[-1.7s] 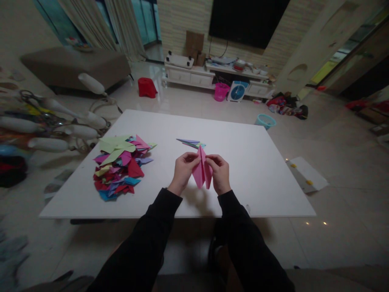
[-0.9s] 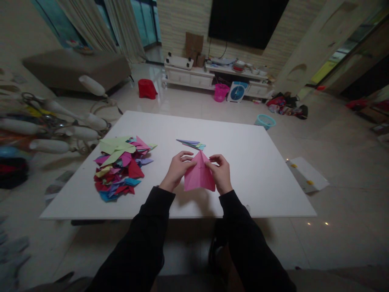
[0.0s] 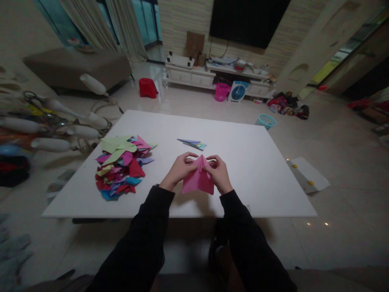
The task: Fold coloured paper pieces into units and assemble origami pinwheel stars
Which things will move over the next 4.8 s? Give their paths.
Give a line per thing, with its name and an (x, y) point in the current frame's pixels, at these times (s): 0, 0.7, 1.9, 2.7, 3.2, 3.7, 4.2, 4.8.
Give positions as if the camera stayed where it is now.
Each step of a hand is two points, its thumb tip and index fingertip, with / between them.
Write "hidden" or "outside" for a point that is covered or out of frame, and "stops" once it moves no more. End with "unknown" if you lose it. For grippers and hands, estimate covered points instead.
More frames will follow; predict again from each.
pink folded paper piece: (199, 176) (195, 180) (197, 177) (193, 168) (191, 158) (191, 161) (192, 157) (192, 140)
left hand: (199, 167)/(199, 158) (199, 169)/(198, 164) (201, 165)/(196, 161) (188, 151)/(185, 155) (187, 151)/(185, 155) (193, 160)/(189, 163) (195, 164)/(192, 162) (192, 162)/(194, 159)
right hand: (204, 168)/(206, 160) (202, 170)/(203, 164) (199, 168)/(198, 162) (194, 169)/(194, 170) (200, 163)/(201, 164) (195, 169)/(195, 167) (199, 166)/(195, 165) (193, 142)/(194, 142)

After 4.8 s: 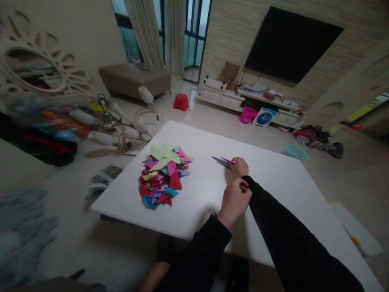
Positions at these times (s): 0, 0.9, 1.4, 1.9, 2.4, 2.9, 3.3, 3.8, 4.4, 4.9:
red folded paper piece: (175, 181) (175, 181) (176, 180) (224, 175) (262, 198) (269, 178) (269, 179) (269, 177) (270, 180) (267, 177)
left hand: (248, 191)/(250, 187) (244, 187)/(247, 184) (244, 187)/(248, 185) (240, 180)/(243, 178) (252, 208)/(253, 202) (270, 196)/(257, 189) (273, 198)/(259, 192) (273, 195)/(258, 188) (272, 194)/(260, 189) (265, 190)/(257, 189)
right hand: (232, 163)/(231, 164) (211, 168)/(208, 165) (177, 186)/(179, 179) (237, 179)/(237, 178) (273, 193)/(274, 196) (267, 188)/(266, 187) (269, 190)/(266, 190) (264, 188)/(265, 188) (270, 189)/(270, 190) (270, 190)/(270, 191)

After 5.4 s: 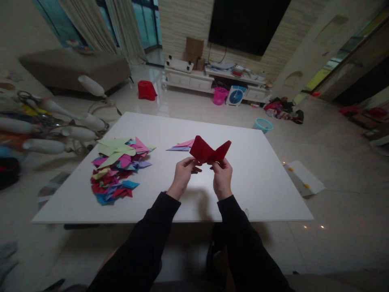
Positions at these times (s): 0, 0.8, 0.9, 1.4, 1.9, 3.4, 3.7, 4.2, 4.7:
red folded paper piece: (209, 153) (195, 177) (196, 177) (196, 178) (196, 179) (198, 178) (201, 182) (198, 179) (194, 171)
left hand: (200, 160)/(199, 161) (198, 164)/(195, 163) (198, 164)/(196, 163) (197, 164)/(192, 159) (197, 165)/(193, 158) (199, 166)/(196, 161) (201, 168)/(199, 162) (194, 157)/(192, 160) (192, 156)/(190, 158)
right hand: (212, 160)/(213, 158) (198, 167)/(202, 165) (199, 167)/(203, 164) (202, 167)/(205, 163) (202, 167)/(205, 162) (201, 165)/(202, 164) (198, 168)/(197, 168) (196, 172)/(195, 170) (196, 170)/(196, 169)

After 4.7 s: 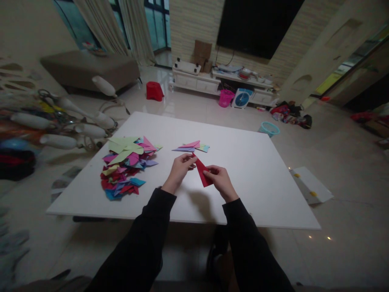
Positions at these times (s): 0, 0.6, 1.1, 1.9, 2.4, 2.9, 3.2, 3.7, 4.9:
red folded paper piece: (202, 172) (198, 161) (202, 168) (208, 158) (200, 152) (195, 147) stops
pink folded paper piece: (148, 144) (148, 144) (148, 144) (148, 144) (148, 144) (148, 144) (148, 144) (150, 149) (177, 157)
left hand: (198, 157)/(197, 160) (188, 155)/(188, 158) (196, 169)/(197, 165) (192, 168)/(196, 168) (191, 164)/(194, 165) (193, 164)/(197, 165) (192, 164)/(196, 164) (185, 158)/(189, 161) (181, 157)/(182, 157)
right hand: (202, 172)/(202, 170) (214, 164)/(215, 166) (198, 173)/(197, 172) (204, 165)/(205, 158) unknown

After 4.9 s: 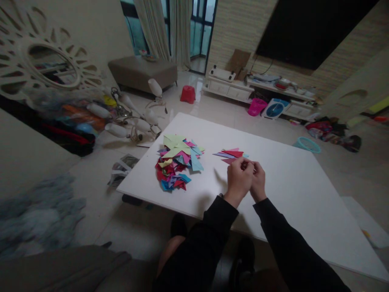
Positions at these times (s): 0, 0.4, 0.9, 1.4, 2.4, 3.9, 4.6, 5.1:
pink folded paper piece: (232, 161) (256, 171) (259, 172) (269, 175) (287, 182) (282, 180) (285, 184) (288, 192)
left hand: (252, 164)/(254, 165) (240, 162)/(240, 165) (255, 167)/(253, 169) (270, 174)/(265, 173) (277, 178)/(270, 174) (263, 173)/(263, 172) (266, 176)/(266, 180) (265, 167)/(261, 172)
right hand: (245, 165)/(246, 165) (266, 172)/(264, 173) (268, 177)/(267, 175) (267, 177)/(266, 176) (282, 174)/(275, 177) (277, 174)/(274, 173) (272, 177)/(273, 176) (261, 185)/(260, 180)

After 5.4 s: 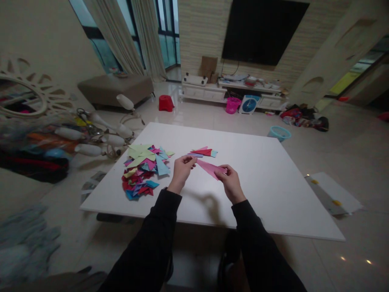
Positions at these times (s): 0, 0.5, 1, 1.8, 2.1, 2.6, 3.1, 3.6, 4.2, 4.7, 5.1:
pink folded paper piece: (211, 169) (219, 167) (239, 175) (213, 152) (210, 150) stops
light blue folded paper piece: (162, 167) (162, 167) (162, 167) (162, 167) (162, 167) (163, 167) (164, 167) (215, 169) (237, 166) (231, 158) (232, 159)
left hand: (198, 157)/(196, 159) (187, 153)/(189, 155) (221, 175)/(224, 173) (206, 153)/(207, 153) (205, 156)/(205, 153) (172, 163)/(176, 158) (163, 172)/(166, 172) (214, 164)/(215, 162) (238, 183)/(232, 177) (231, 174)/(227, 171) (232, 173)/(229, 170)
right hand: (215, 171)/(218, 169) (226, 168)/(230, 166) (240, 173)/(244, 169) (256, 172)/(256, 172) (248, 173)/(249, 173) (244, 177)/(244, 178) (236, 177)/(235, 178) (231, 175)/(230, 172) (238, 170)/(240, 174) (230, 164)/(232, 168) (235, 166)/(235, 170)

